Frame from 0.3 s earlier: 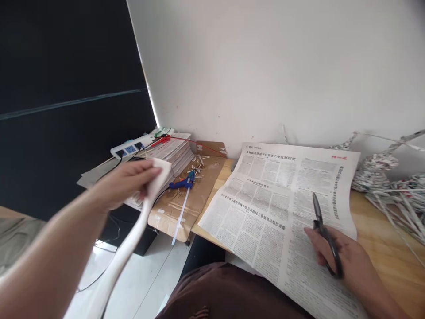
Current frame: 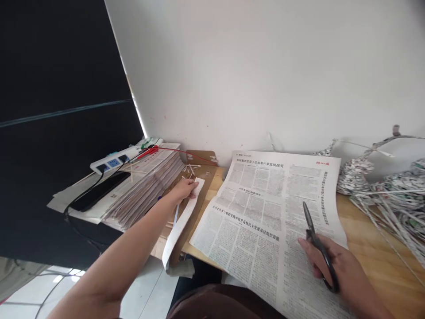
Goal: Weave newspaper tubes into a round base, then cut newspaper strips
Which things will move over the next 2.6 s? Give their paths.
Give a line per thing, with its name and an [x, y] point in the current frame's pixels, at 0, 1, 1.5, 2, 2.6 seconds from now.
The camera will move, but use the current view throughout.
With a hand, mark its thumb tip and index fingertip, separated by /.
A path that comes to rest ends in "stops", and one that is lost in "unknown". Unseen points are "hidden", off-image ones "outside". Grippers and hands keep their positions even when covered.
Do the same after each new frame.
black scissors: [317, 245] [322, 246] [324, 247] [348, 256] [374, 249]
long white newspaper strips: [181, 223] [195, 205] stops
left hand: [202, 182]/[198, 187] [179, 209]/[183, 201] [178, 218]/[184, 213] [224, 267]/[235, 236] [228, 270]/[243, 242]

